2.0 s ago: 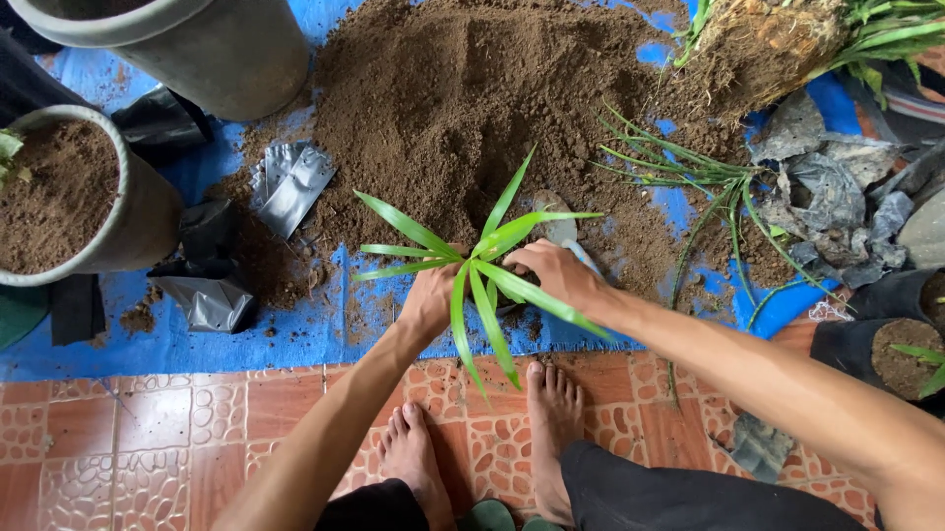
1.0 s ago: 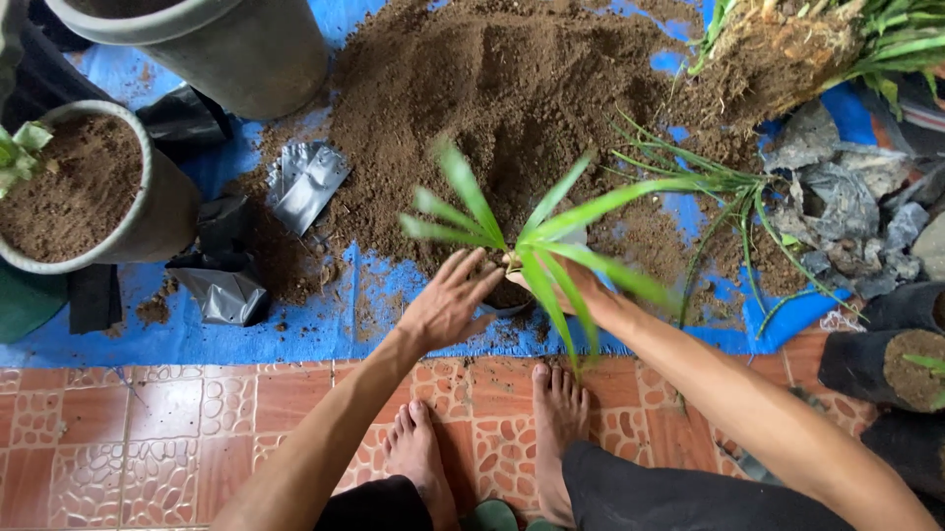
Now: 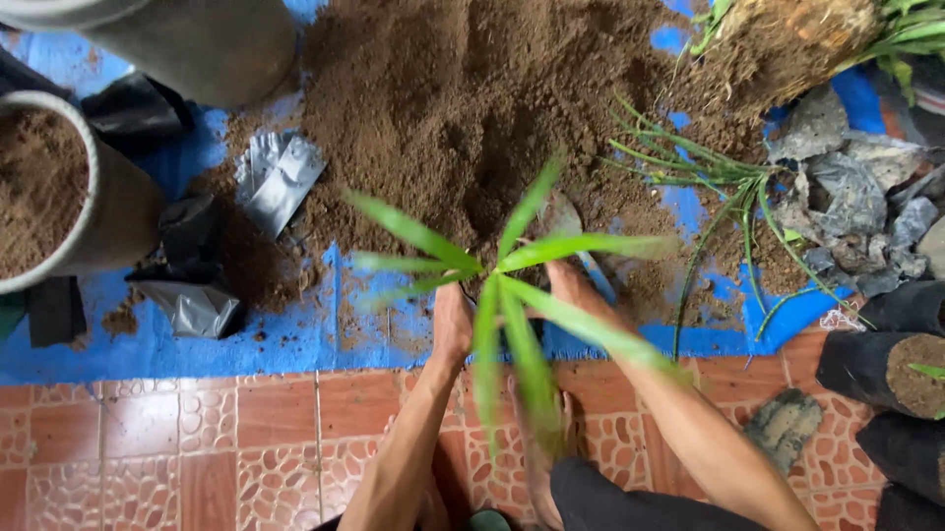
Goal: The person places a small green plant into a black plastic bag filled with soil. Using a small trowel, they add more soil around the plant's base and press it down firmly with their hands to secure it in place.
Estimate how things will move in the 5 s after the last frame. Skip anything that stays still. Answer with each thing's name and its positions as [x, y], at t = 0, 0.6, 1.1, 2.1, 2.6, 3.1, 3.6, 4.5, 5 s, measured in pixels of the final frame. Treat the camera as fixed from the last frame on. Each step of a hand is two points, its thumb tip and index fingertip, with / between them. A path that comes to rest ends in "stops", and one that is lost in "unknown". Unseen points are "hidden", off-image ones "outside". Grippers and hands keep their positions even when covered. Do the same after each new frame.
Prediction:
left hand: [522, 325]/[476, 266] [518, 320]/[471, 263] [517, 323]/[473, 263] [522, 317]/[466, 244] [512, 291]/[462, 254] [516, 301]/[469, 251] [525, 309]/[471, 250] [520, 315]/[467, 244] [524, 316]/[474, 253]
right hand: [543, 309]/[531, 266] [526, 310]/[529, 255] [508, 325]/[516, 269] [504, 328]/[533, 254] [511, 310]/[519, 251] [524, 281]/[532, 255] [534, 274]/[529, 279] [517, 313]/[530, 242] [527, 293]/[533, 246]

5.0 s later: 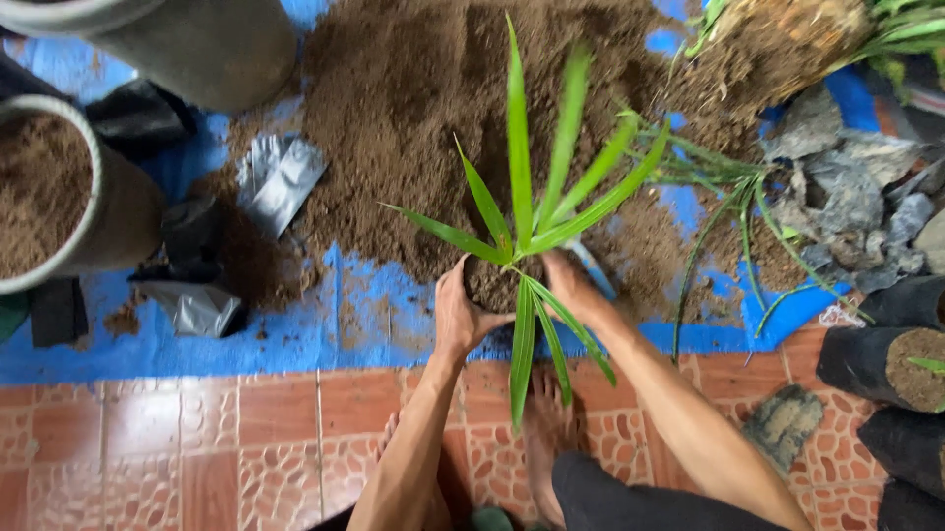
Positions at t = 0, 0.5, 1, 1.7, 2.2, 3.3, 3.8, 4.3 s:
left hand: [523, 317]/[472, 255] [521, 318]/[472, 257] [514, 319]/[469, 250] [518, 322]/[464, 256] [532, 316]/[466, 247] [537, 309]/[462, 260] [519, 299]/[476, 251] [527, 307]/[454, 257]
right hand: [525, 295]/[531, 248] [526, 305]/[529, 254] [513, 268]/[521, 240] [527, 317]/[524, 234] [508, 327]/[519, 242] [497, 325]/[514, 236] stops

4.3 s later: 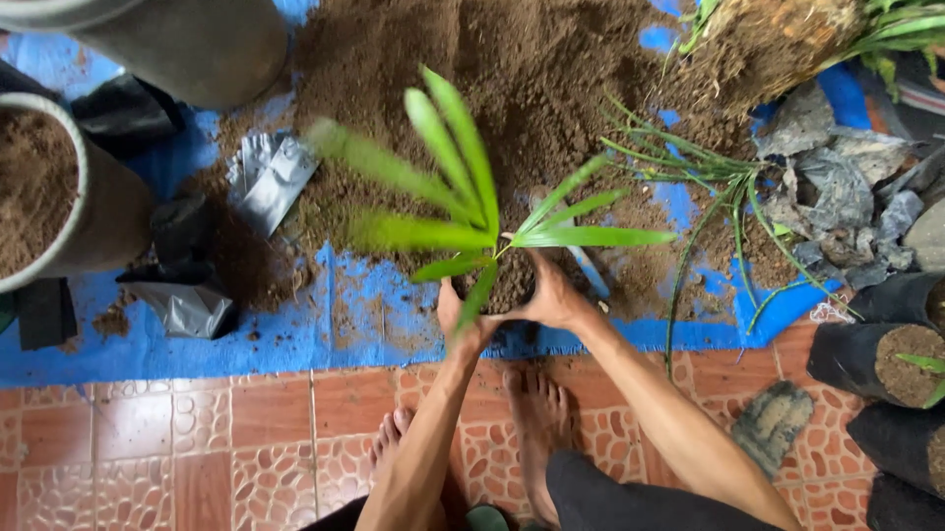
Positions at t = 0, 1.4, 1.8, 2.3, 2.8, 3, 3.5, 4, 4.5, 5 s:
small trowel with blue handle: [569, 242] [569, 242] [569, 242] [569, 242] [569, 242] [571, 248] [578, 219] [551, 193] [568, 246] [549, 253]
left hand: [523, 308]/[450, 258] [527, 313]/[464, 255] [504, 296]/[461, 257] [519, 309]/[468, 244] [530, 311]/[485, 262] [523, 307]/[489, 264] [519, 303]/[491, 266] [522, 305]/[483, 262] [524, 306]/[469, 246] [532, 303]/[481, 239]
right hand: [489, 326]/[508, 242] [487, 316]/[512, 239] [491, 318]/[508, 233] [493, 314]/[517, 232] [552, 277]/[556, 233] [577, 265]/[595, 255] [583, 225]/[587, 226] [556, 197]/[552, 196] [586, 254]/[583, 246] [575, 270]/[572, 257]

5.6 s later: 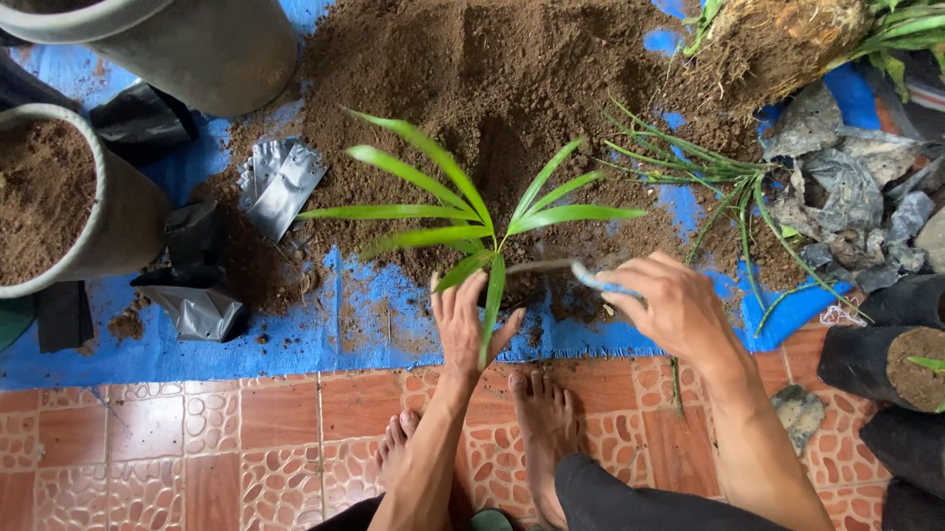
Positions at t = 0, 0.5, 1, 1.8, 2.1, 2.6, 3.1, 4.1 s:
small trowel with blue handle: [573, 265] [622, 244] stops
left hand: [524, 306]/[487, 270] [540, 323]/[516, 283] [521, 320]/[488, 277] [530, 315]/[493, 262] [531, 312]/[498, 253] [536, 305]/[498, 238] [537, 312]/[495, 255] [522, 324]/[487, 281]
right hand: [608, 293]/[606, 282] [651, 273]/[648, 261] [619, 254]/[624, 241] [525, 297]/[518, 274] [521, 282]/[520, 261] [519, 268]/[521, 264] [513, 258]/[520, 261] [512, 297]/[513, 269]

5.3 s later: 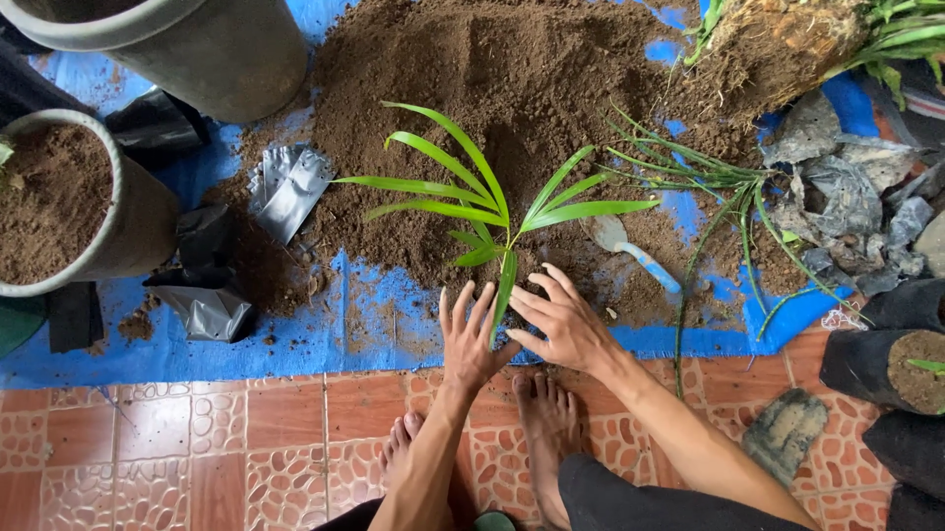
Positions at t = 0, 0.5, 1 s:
left hand: [526, 338]/[503, 291] [525, 331]/[510, 299] [522, 318]/[481, 268]
right hand: [507, 334]/[509, 300] [509, 322]/[516, 288] [529, 328]/[549, 258]

